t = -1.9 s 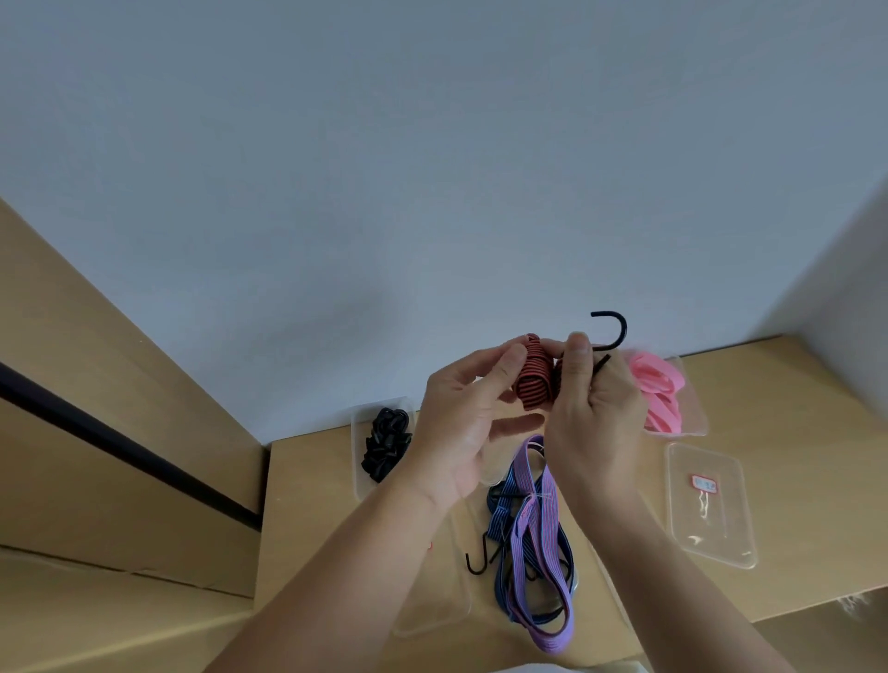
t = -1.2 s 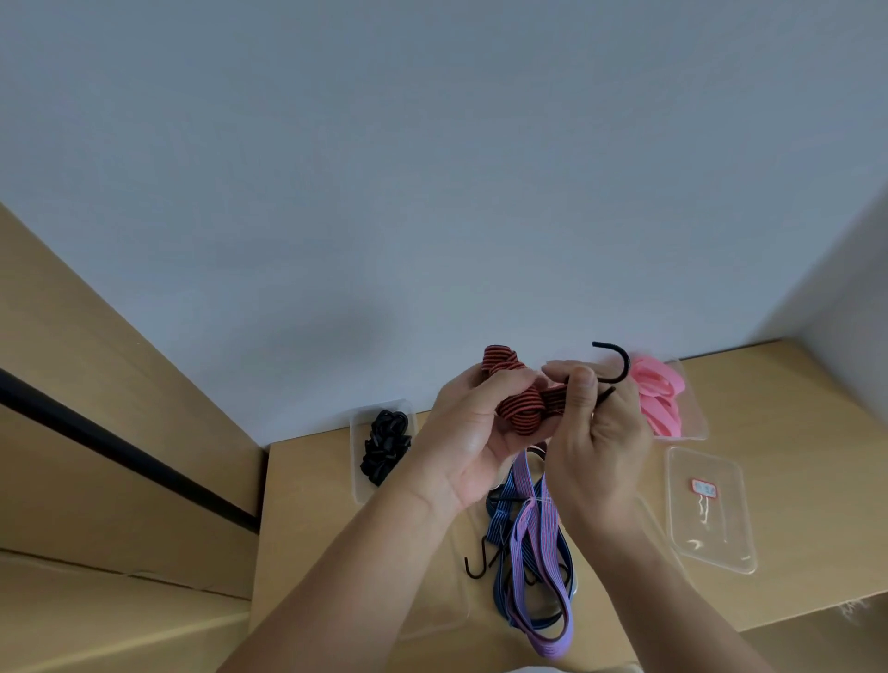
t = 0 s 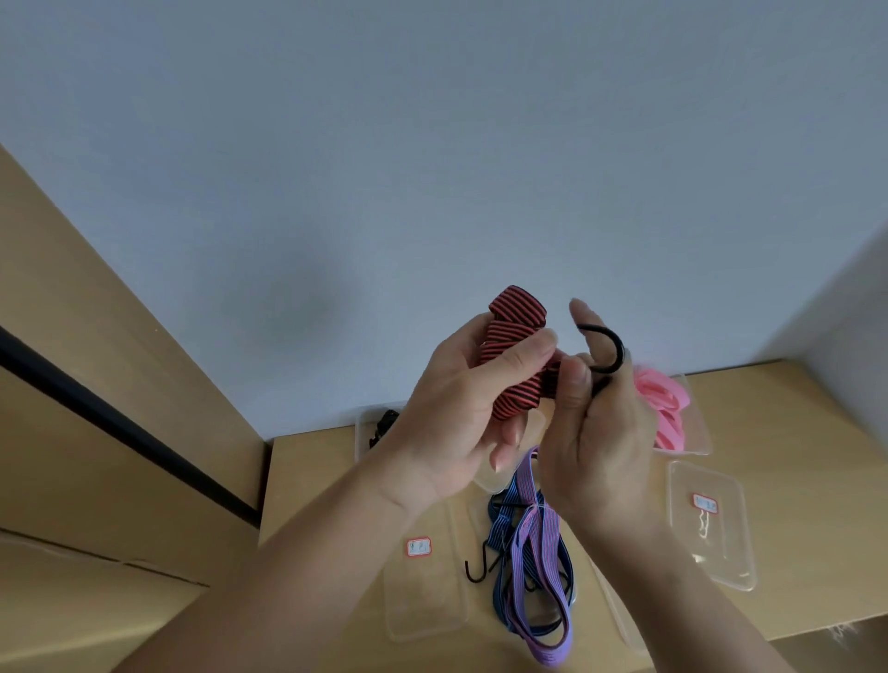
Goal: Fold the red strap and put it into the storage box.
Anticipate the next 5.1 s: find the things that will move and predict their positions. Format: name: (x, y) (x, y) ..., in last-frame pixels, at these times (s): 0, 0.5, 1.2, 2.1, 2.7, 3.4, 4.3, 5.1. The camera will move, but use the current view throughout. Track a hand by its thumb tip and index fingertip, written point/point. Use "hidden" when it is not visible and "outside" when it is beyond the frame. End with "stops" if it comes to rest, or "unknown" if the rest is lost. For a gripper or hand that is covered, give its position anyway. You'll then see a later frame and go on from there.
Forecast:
red and black striped strap: (518, 352) (534, 349) (539, 361) (504, 375) (490, 382) (473, 411) (478, 426) (484, 426)
left hand: (547, 344)/(542, 350) (550, 380)/(549, 329) (498, 416)/(521, 318) (496, 403)/(506, 320) (478, 381)/(489, 388) (471, 394)/(474, 397) (469, 403)/(470, 409) (478, 436)/(473, 415)
right hand: (575, 356)/(583, 303) (559, 366)/(601, 293) (556, 405)/(592, 310) (518, 349)/(497, 341) (515, 360)/(492, 355) (481, 432)/(484, 433) (481, 427)/(470, 409) (490, 449)/(486, 436)

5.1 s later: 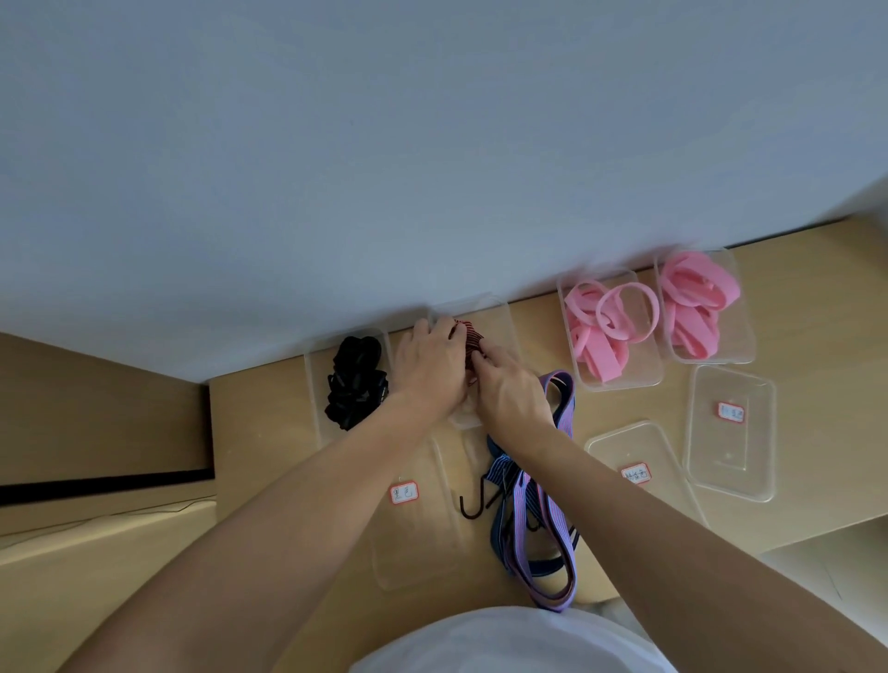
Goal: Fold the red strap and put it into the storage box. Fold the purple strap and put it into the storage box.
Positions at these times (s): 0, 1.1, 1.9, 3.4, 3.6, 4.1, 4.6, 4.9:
left hand: (466, 360)/(457, 332) (476, 370)/(446, 322) (545, 548)/(509, 519) (521, 482)/(533, 475) (515, 488)/(515, 481) (488, 463)/(497, 468) (494, 461)/(497, 451) (487, 449)/(491, 435)
right hand: (481, 376)/(475, 357) (510, 359)/(511, 319) (622, 510)/(608, 495) (530, 471)/(520, 472) (507, 465)/(501, 463) (515, 469)/(500, 456) (531, 470)/(512, 461) (523, 477)/(511, 463)

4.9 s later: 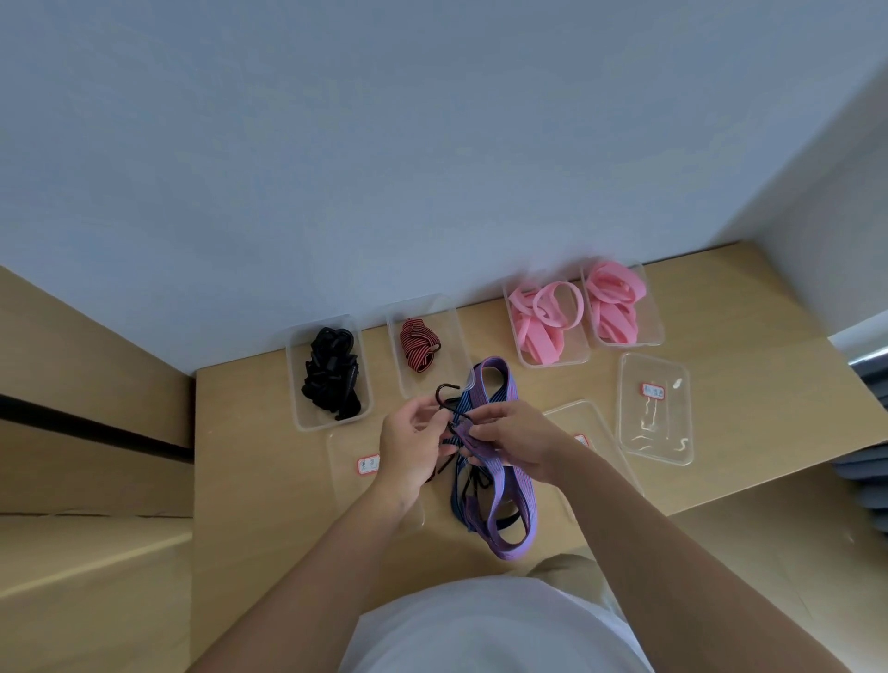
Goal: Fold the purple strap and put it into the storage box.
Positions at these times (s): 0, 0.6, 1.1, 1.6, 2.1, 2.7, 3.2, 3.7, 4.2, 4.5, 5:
purple striped strap: (495, 458) (520, 419) (615, 379) (720, 403) (708, 409) (540, 379) (474, 330) (462, 293) (466, 293) (447, 341) (426, 322)
left hand: (442, 413)/(445, 401) (497, 343)/(484, 317) (575, 249)/(570, 218) (670, 267)/(679, 269) (660, 403)/(641, 362) (513, 330)/(503, 326) (421, 260)/(415, 251) (412, 239)/(414, 230) (414, 288)/(406, 257) (409, 277)/(401, 275) (367, 248)/(370, 207)
right hand: (473, 435)/(463, 426) (500, 334)/(497, 320) (581, 332)/(582, 274) (689, 342)/(670, 339) (673, 359)/(666, 354) (545, 254)/(491, 283) (460, 292)/(443, 311) (448, 269)/(433, 286) (473, 212)/(455, 182) (417, 244)/(395, 227) (414, 268)/(388, 241)

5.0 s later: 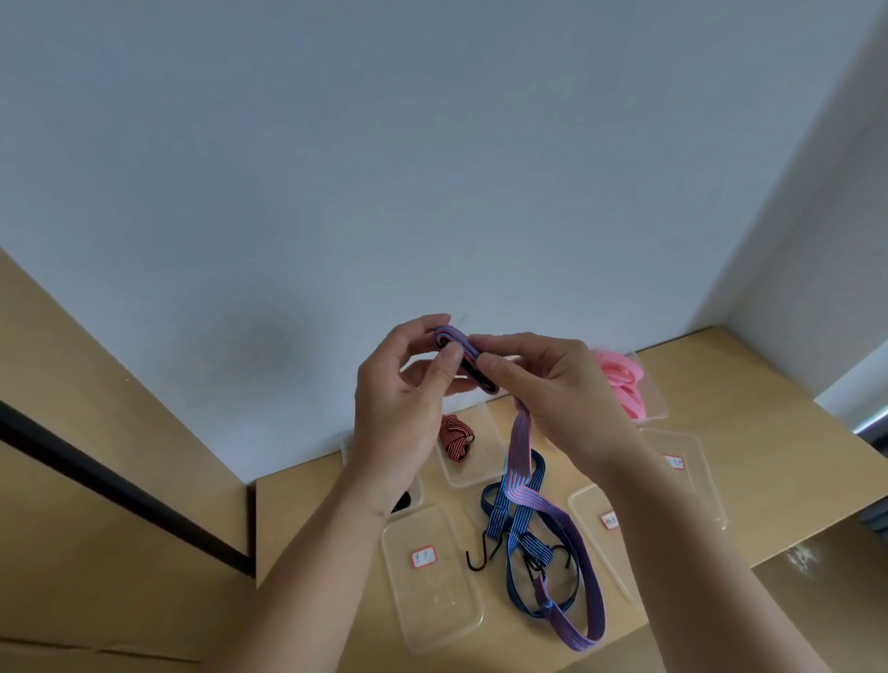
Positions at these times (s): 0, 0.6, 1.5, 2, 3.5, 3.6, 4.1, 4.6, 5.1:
purple striped strap: (497, 391) (527, 366) (528, 392) (514, 368) (542, 353) (539, 345) (541, 337) (539, 347) (525, 347)
left hand: (451, 347)/(452, 322) (464, 353)/(466, 359) (504, 362)/(488, 352) (488, 351)/(479, 331) (532, 327)/(516, 304) (513, 333)/(510, 309) (526, 339)/(523, 307) (505, 337)/(508, 317) (506, 341)/(503, 306)
right hand: (485, 356)/(468, 341) (525, 336)/(517, 311) (511, 337)/(499, 318) (519, 369)/(490, 344) (566, 289)/(512, 332) (544, 297)/(520, 349) (534, 303)/(535, 345) (532, 309)/(504, 363) (521, 322)/(501, 360)

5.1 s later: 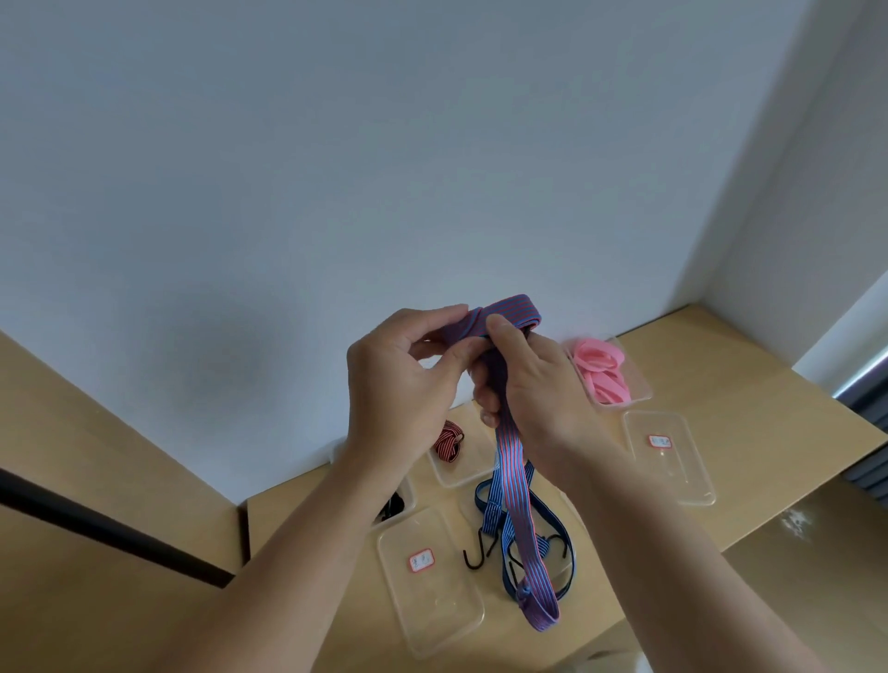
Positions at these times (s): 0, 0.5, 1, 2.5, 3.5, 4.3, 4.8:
purple striped strap: (494, 344) (520, 357) (503, 339) (501, 336) (522, 318) (544, 274) (568, 284)
left hand: (475, 339)/(468, 305) (477, 355)/(493, 327) (480, 340)/(484, 319) (498, 341)/(494, 332) (523, 330)/(528, 339) (533, 279)/(525, 255) (559, 266)/(534, 299)
right hand: (489, 320)/(472, 359) (500, 321)/(506, 346) (486, 315)/(475, 348) (526, 288)/(483, 346) (538, 282)/(528, 330) (557, 237)/(557, 301) (553, 257)/(560, 303)

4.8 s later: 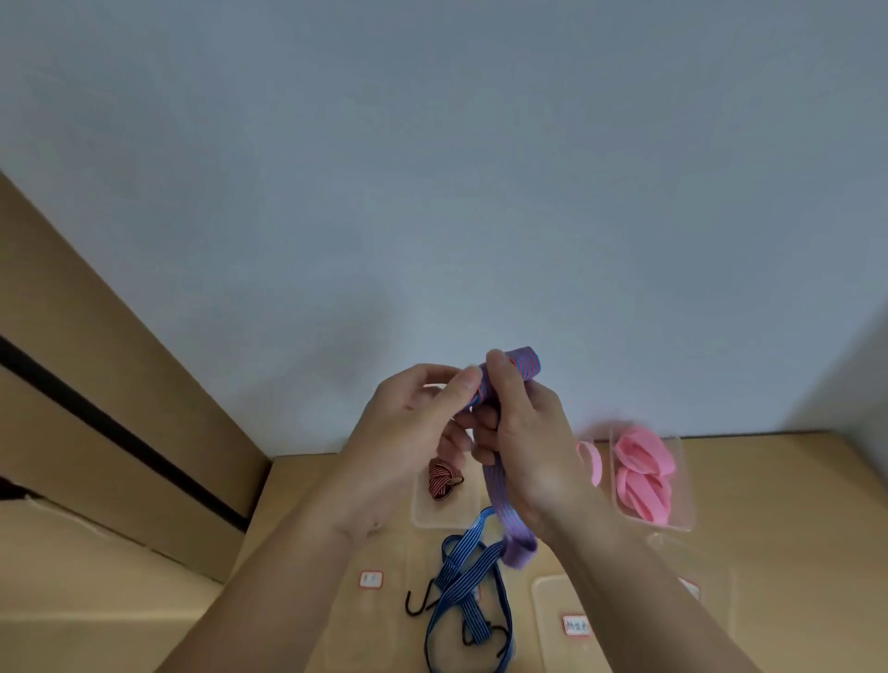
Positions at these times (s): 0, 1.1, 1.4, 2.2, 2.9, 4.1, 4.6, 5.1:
purple striped strap: (502, 386) (486, 366) (470, 362) (455, 370) (428, 369) (445, 345) (468, 301) (490, 332)
left hand: (483, 366)/(476, 387) (452, 374)/(473, 375) (440, 380)/(453, 363) (435, 394)/(429, 360) (437, 343)/(463, 301) (477, 352)/(436, 302) (474, 302)/(433, 293) (481, 297)/(478, 327)
right hand: (489, 353)/(484, 403) (472, 360)/(466, 403) (455, 357)/(458, 398) (440, 360)/(425, 412) (427, 385)/(446, 437) (486, 357)/(460, 325) (497, 318)/(516, 252) (504, 316)/(494, 312)

